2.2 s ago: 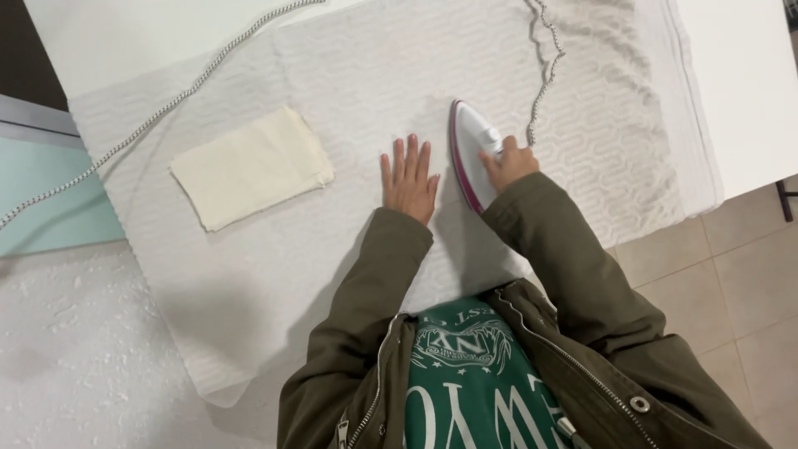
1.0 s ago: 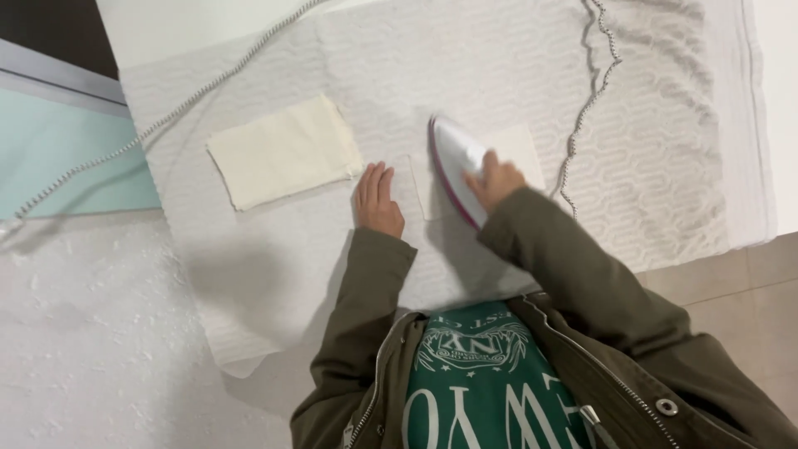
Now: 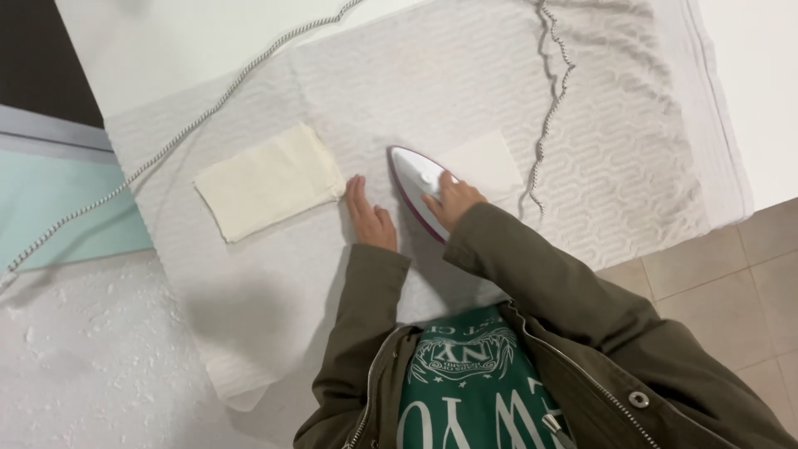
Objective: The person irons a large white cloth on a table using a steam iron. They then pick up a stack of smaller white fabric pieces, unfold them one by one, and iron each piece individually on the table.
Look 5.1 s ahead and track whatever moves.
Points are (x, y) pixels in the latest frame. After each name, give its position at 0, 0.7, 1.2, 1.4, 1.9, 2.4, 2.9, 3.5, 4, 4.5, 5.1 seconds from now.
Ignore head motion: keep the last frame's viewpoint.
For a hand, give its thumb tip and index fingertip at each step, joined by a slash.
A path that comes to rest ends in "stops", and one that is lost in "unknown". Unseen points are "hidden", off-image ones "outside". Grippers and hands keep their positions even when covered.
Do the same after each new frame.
white and magenta steam iron: (426, 191) (503, 158) (589, 119) (610, 122) stops
white rectangular fabric piece: (471, 168) (471, 168) (499, 149) (528, 136) (551, 116) (552, 120) (548, 133) (555, 145) (549, 151) (546, 154) (544, 160)
left hand: (374, 210)/(363, 175) (429, 187)/(418, 156) (444, 157)/(436, 136) (489, 135)/(502, 117) (500, 144)/(506, 132) (494, 136)/(499, 130) (489, 130)/(494, 128) (497, 154)/(513, 152) (491, 157)/(507, 154) (487, 159)/(503, 155) (481, 164)/(501, 160)
right hand: (424, 190)/(445, 179) (508, 156)/(525, 156) (587, 122)/(611, 106) (552, 154)/(568, 129) (498, 155)/(516, 126) (498, 160)/(510, 143) (515, 185)/(522, 177) (508, 187)/(513, 178) (507, 191)/(512, 184) stops

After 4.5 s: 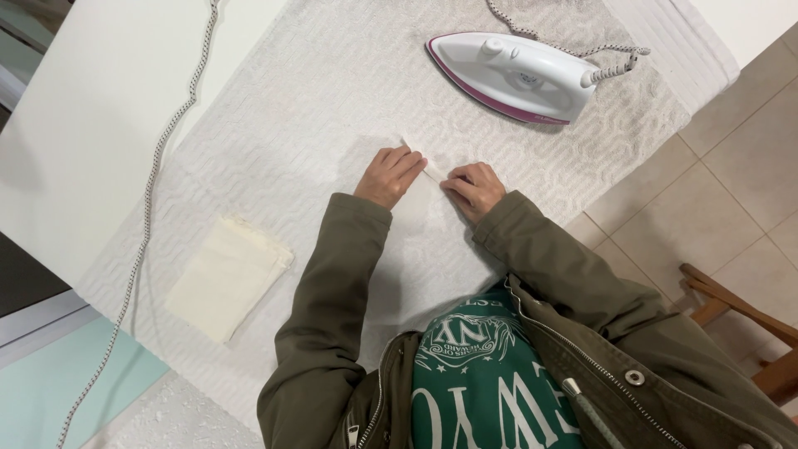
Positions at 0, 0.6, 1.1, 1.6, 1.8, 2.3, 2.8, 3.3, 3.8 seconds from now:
white rectangular fabric piece: (409, 217) (407, 221) (408, 221) (411, 212) (419, 200) (387, 204) (415, 246) (405, 228) (403, 230)
left hand: (410, 169)/(422, 159) (406, 177)/(423, 165) (414, 183)/(426, 164) (417, 189)/(421, 156) (420, 209)/(414, 170) (350, 223)/(321, 213) (359, 260)/(340, 248) (384, 230)/(364, 214) (420, 199)/(425, 187)
right hand: (447, 191)/(445, 185) (446, 191)/(444, 186) (444, 192)/(444, 187) (456, 185)/(451, 178) (471, 183)/(453, 177) (410, 151)/(407, 127) (447, 191)/(448, 185) (439, 178)/(436, 170) (443, 183)/(438, 177)

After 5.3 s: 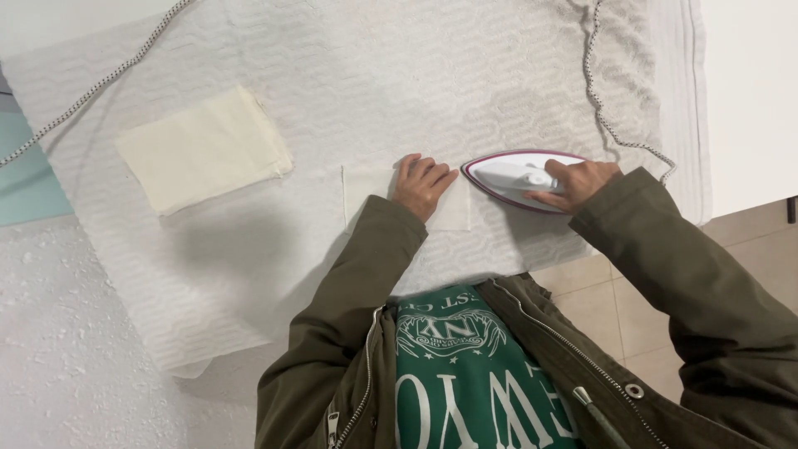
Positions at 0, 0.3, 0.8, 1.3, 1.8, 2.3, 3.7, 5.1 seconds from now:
white and magenta steam iron: (534, 180) (522, 176) (502, 170) (477, 167) (460, 166) (442, 165) (390, 167) (568, 165)
left hand: (439, 182)/(453, 172) (428, 176)/(435, 168) (403, 183)/(414, 170) (379, 188)/(390, 173) (368, 187)/(377, 176) (346, 186)/(352, 178) (296, 199)/(303, 184) (360, 185)/(352, 175)
right hand: (529, 199)/(556, 180) (519, 195)/(541, 173) (501, 190)/(517, 165) (475, 188)/(491, 161) (457, 187)/(473, 161) (438, 186)/(456, 160) (376, 188)/(398, 159) (546, 176)/(572, 138)

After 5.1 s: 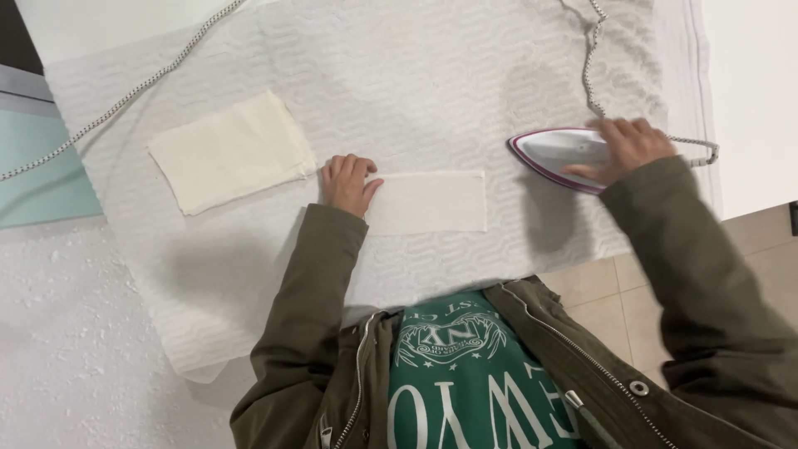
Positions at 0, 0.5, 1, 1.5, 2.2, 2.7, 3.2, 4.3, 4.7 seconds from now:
white and magenta steam iron: (583, 160) (590, 160) (590, 160) (590, 160) (590, 160) (590, 160) (581, 154) (519, 195) (498, 199)
white rectangular fabric piece: (425, 202) (420, 203) (419, 187) (416, 186) (411, 181) stops
left hand: (381, 181)/(373, 171) (371, 187)/(365, 178) (364, 168)/(359, 153) (357, 168)/(352, 165) (462, 213)/(462, 193) (460, 200)/(469, 194) (457, 203)/(472, 195) (432, 204)/(432, 191) (414, 209)/(414, 195)
right hand: (563, 169)/(587, 133) (445, 190)/(441, 171) (458, 165)/(464, 150) (466, 146)/(466, 141) (482, 201)/(479, 190) (478, 194)/(481, 183) (570, 170)/(591, 148) (505, 220)/(522, 198) (483, 223)/(501, 199)

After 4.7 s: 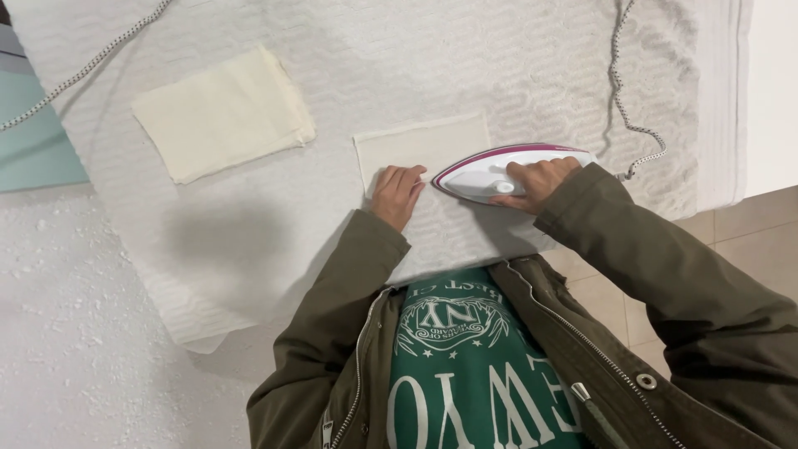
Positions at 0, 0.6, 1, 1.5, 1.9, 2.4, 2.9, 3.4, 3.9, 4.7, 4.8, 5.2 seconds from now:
white and magenta steam iron: (511, 176) (480, 177) (460, 179) (430, 184) (414, 186) (415, 186) (426, 191) (496, 182) (565, 172) (487, 157) (488, 148) (482, 143)
left hand: (422, 185)/(422, 171) (375, 195)/(371, 180) (368, 197)/(361, 180) (346, 195)/(341, 175) (311, 193)/(305, 178) (312, 194)/(308, 181) (324, 201)/(325, 185) (374, 220)/(371, 190) (376, 211)/(382, 185) (434, 157)/(426, 115) stops
right hand: (494, 201)/(514, 176) (462, 206)/(485, 179) (441, 208)/(464, 179) (412, 211)/(432, 183) (393, 210)/(417, 185) (395, 208)/(423, 188) (405, 212)/(432, 190) (480, 204)/(505, 183) (555, 180)/(584, 168) (494, 150)/(508, 154) (494, 145)/(509, 149) (487, 145)/(502, 150)

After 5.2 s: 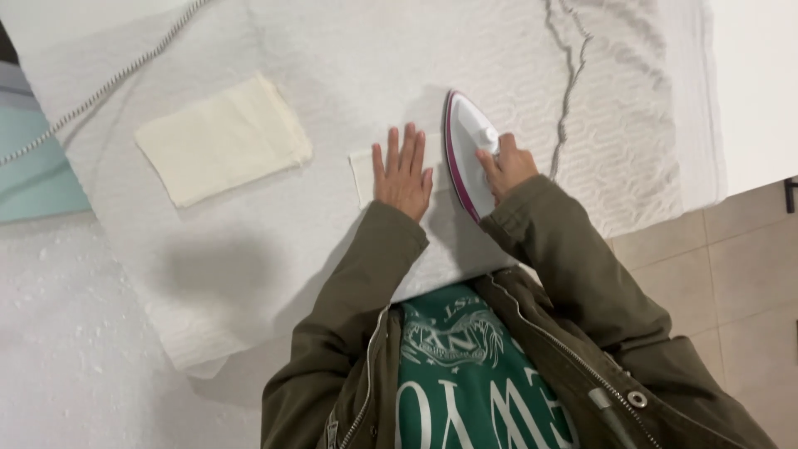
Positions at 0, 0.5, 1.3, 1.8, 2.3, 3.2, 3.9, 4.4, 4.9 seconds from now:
white and magenta steam iron: (475, 153) (426, 176) (381, 187) (397, 179) (495, 167) (594, 142) stops
white rectangular fabric piece: (430, 162) (430, 162) (430, 162) (430, 162) (430, 162) (416, 156) (390, 58) stops
left hand: (428, 172)/(418, 135) (375, 183)/(358, 147) (325, 200)/(316, 166) (351, 194)/(345, 158) (376, 185)/(365, 150) (371, 147)/(364, 140) (256, 93)/(251, 78) (270, 118)/(264, 116) (271, 125)/(266, 126)
right hand: (480, 154)/(494, 159) (425, 174)/(444, 175) (380, 182)/(400, 180) (399, 176)/(416, 178) (502, 158)/(522, 159) (455, 143)/(450, 129) (372, 70)/(367, 58) (292, 112)/(291, 111) (284, 126)/(284, 129)

